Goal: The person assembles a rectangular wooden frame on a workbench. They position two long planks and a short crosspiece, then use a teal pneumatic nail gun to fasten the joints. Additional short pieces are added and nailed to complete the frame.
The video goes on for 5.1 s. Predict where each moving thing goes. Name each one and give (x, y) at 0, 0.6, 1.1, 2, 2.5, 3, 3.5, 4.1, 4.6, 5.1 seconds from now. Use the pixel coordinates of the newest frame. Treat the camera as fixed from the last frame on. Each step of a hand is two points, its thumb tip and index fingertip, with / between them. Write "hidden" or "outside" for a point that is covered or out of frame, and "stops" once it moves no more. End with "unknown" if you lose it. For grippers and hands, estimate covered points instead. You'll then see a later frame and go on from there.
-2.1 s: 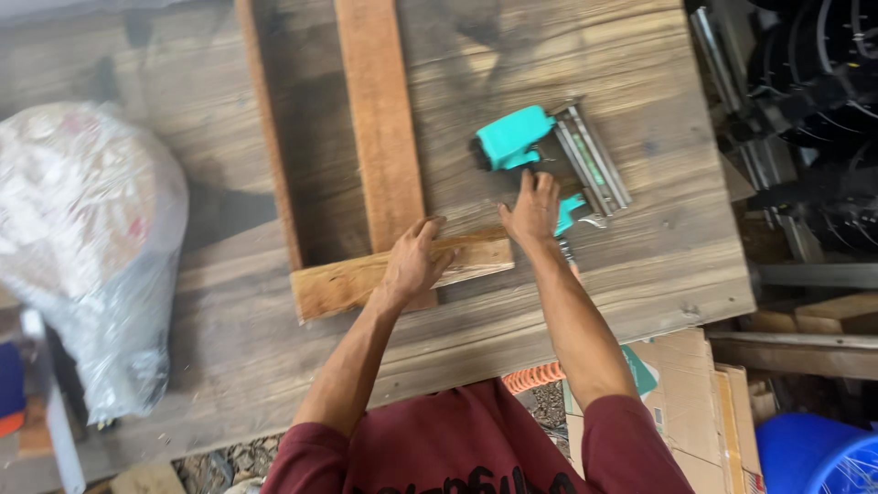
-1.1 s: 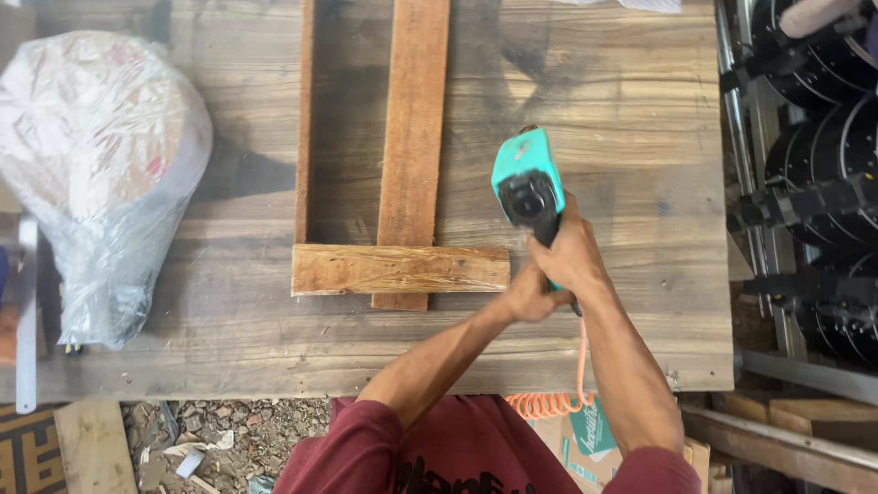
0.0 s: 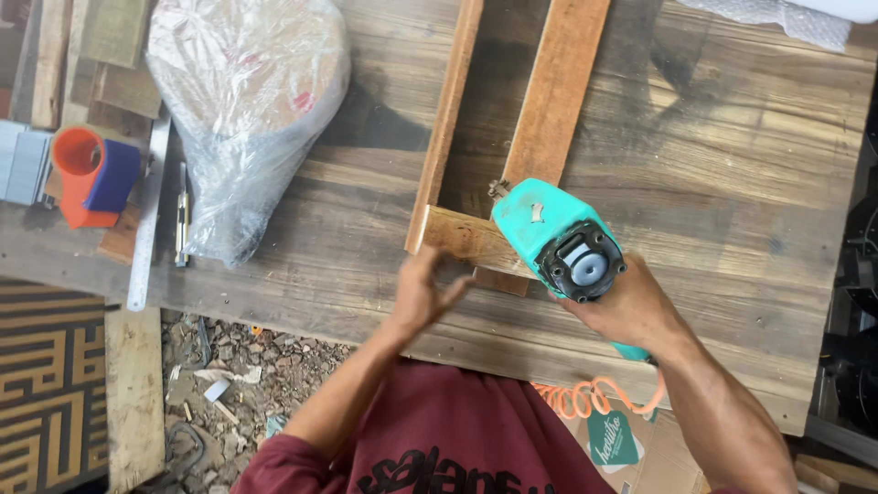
teal pneumatic nail gun: (562, 254) (539, 237) (515, 211) (499, 207) stops
left hand: (471, 281)/(456, 259) (427, 265)/(423, 232) (426, 263)/(423, 234) (423, 261)/(422, 234) (423, 263)/(423, 237) (423, 261)/(421, 236) (423, 262)/(422, 238) (424, 262)/(424, 234) (423, 261)/(423, 238) (437, 241)/(423, 227)
right hand: (552, 293)/(567, 276) (555, 272)/(543, 224) (506, 248)/(514, 204) (490, 243)/(500, 205) (473, 257)/(490, 195) (473, 257)/(492, 194) (476, 278)/(504, 190) (479, 273)/(499, 189) stops

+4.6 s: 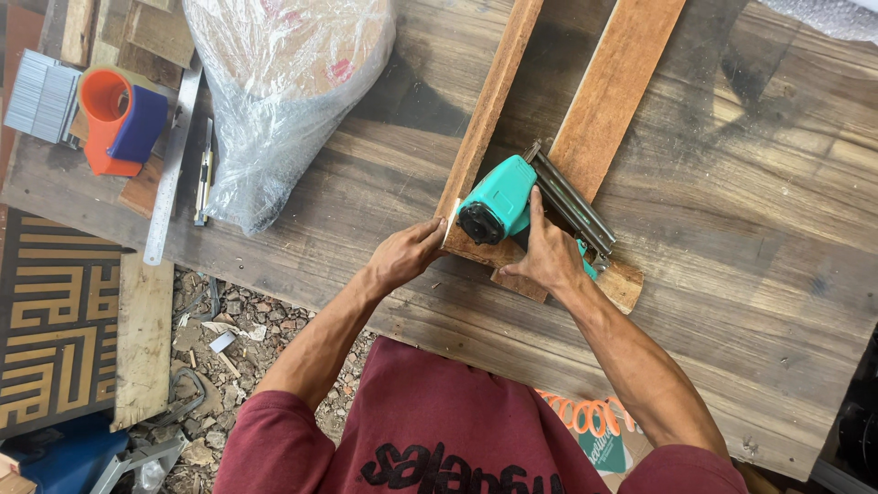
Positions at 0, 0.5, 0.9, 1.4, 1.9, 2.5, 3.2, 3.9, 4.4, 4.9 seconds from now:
teal pneumatic nail gun: (530, 210) (530, 209) (538, 206) (564, 256) (536, 336) (557, 313) (571, 325) (601, 169) (589, 167) (589, 167)
short wooden crosspiece: (540, 258) (543, 259) (542, 258) (515, 244) (545, 258) (541, 255) (546, 246) (545, 249) (538, 246) (541, 263)
long narrow wooden plank: (494, 93) (496, 91) (497, 90) (498, 85) (496, 93) (497, 90) (496, 89) (505, 77) stops
left hand: (446, 252)/(449, 228) (464, 234)/(451, 217) (463, 231)/(452, 224) (463, 228)/(451, 225) (462, 228)/(450, 222) (460, 227)/(448, 216) (459, 230)/(446, 217) (461, 229)/(446, 224) (461, 229)/(446, 225) (450, 252)/(452, 220)
right hand: (504, 271)/(538, 187) (501, 272)/(536, 185) (512, 257)/(547, 193) (574, 311)/(581, 275) (572, 370)/(555, 344) (580, 360)/(575, 335) (600, 377)/(599, 351) (577, 205)/(595, 163) (525, 216)/(550, 170) (489, 274)/(499, 215)

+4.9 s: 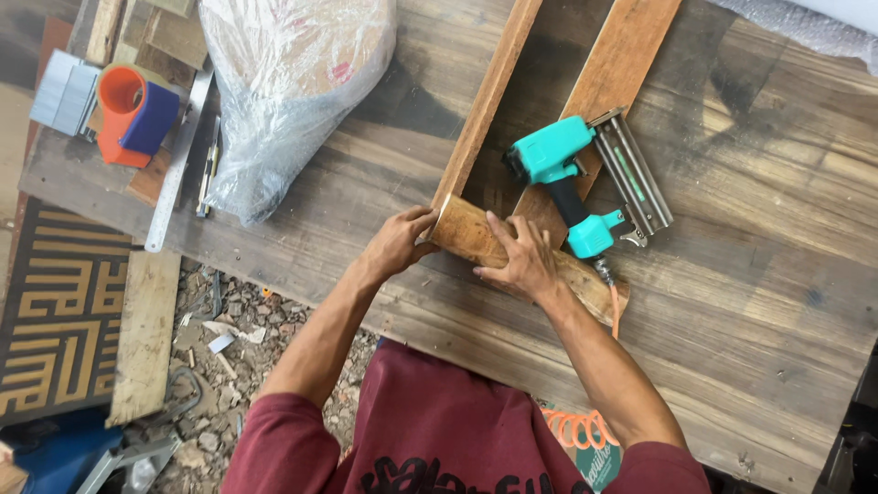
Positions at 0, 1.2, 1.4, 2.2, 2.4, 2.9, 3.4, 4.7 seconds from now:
short wooden crosspiece: (528, 262) (515, 265) (499, 263) (497, 270) (496, 270) (497, 272) (497, 271) (488, 266)
long narrow wooden plank: (491, 85) (479, 96) (470, 93) (472, 96) (470, 95) (469, 100) (469, 99) (476, 78)
left hand: (438, 249)/(441, 217) (418, 253)/(423, 219) (406, 249)/(412, 216) (406, 252)/(410, 221) (404, 253)/(409, 221) (403, 253)/(410, 224) (400, 250)/(407, 223) (419, 234)/(409, 202)
right hand: (477, 273)/(489, 214) (469, 277)/(472, 219) (455, 275)/(458, 216) (452, 278)/(460, 220) (450, 277)/(458, 221) (448, 279)/(459, 223) (445, 276)/(459, 221) (533, 207)/(576, 170)

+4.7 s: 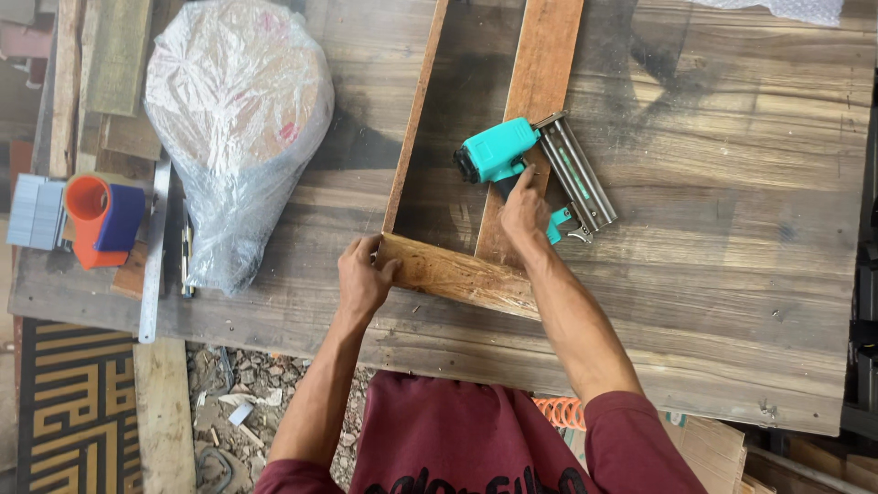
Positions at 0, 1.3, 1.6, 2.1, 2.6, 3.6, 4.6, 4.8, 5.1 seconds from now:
teal pneumatic nail gun: (532, 173) (470, 213) (472, 211) (468, 213) (467, 221) (486, 240) (443, 319) stops
short wooden crosspiece: (471, 279) (475, 279) (477, 278) (476, 279) (478, 281) (473, 284) (441, 279) stops
long narrow wooden plank: (417, 107) (418, 122) (416, 123) stops
left hand: (398, 264)/(381, 236) (399, 264)/(379, 261) (400, 263)/(378, 262) (402, 260)/(361, 228) (406, 263)/(342, 218) (414, 291)/(358, 241) (389, 323)/(381, 255) stops
right hand: (501, 211)/(532, 168) (492, 253)/(483, 237) (495, 251)/(483, 231) (495, 249)/(484, 239) (499, 256)/(495, 239) (519, 271)/(506, 254) (482, 343)/(443, 305) stops

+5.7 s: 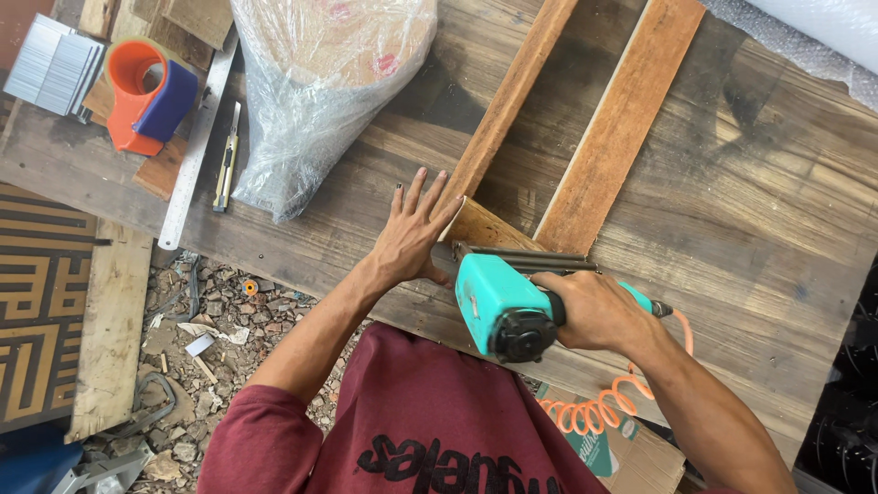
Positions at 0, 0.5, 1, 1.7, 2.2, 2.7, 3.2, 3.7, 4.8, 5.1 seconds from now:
teal pneumatic nail gun: (528, 295) (535, 302) (554, 280) (576, 278) (562, 267) (556, 245) (505, 186) (471, 190) (462, 194) (448, 204)
short wooden crosspiece: (510, 258) (508, 259) (512, 237) (506, 249) (464, 256) (437, 253) (441, 220) stops
long narrow wooden plank: (505, 103) (505, 103) (514, 73) (522, 70) (555, 70) (550, 71) (554, 59) (544, 69) stops
left hand: (443, 292)/(461, 200) (457, 274)/(451, 199) (451, 241)/(458, 168) (455, 243)/(482, 198) (406, 214)/(451, 185) (386, 192)/(428, 173) (412, 221)/(405, 129) (429, 200)/(377, 130) (393, 183)/(385, 119) (419, 172)/(386, 128)
right hand: (559, 329)/(531, 285) (558, 339)/(538, 292) (570, 317)/(555, 269) (590, 321)/(584, 268) (576, 304)/(574, 257) (572, 289)/(569, 234) (529, 222)/(522, 198) (503, 214)/(492, 188) (490, 225)/(468, 178) (454, 246)/(456, 184)

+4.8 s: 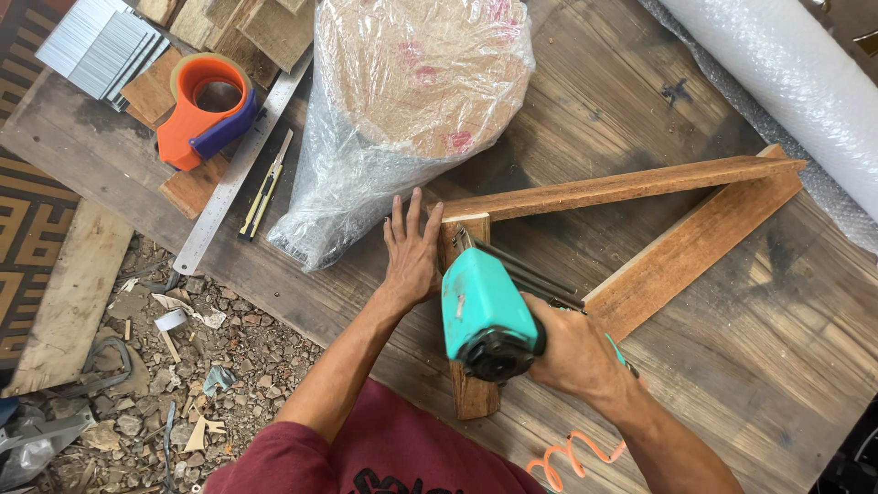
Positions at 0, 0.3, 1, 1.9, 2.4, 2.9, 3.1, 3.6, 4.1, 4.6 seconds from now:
teal pneumatic nail gun: (508, 313) (491, 318) (489, 322) (503, 301) (534, 299) (557, 318) (552, 321) (540, 283) (553, 277) (569, 270)
left hand: (433, 263)/(443, 202) (460, 257)/(439, 205) (449, 249)/(458, 206) (433, 264)/(429, 192) (469, 297)/(430, 195) (468, 260)/(428, 209) (468, 277)/(434, 245) (467, 269)/(445, 255) (466, 270)/(444, 256) (468, 262)/(463, 261)
right hand: (529, 355)/(518, 298) (488, 366)/(504, 301) (508, 363)/(505, 311) (522, 357)/(516, 324) (532, 353)/(544, 352) (557, 360)/(569, 367) (561, 360)/(576, 372) (544, 328)/(555, 331) (554, 325)/(561, 320) (568, 317)/(573, 329)

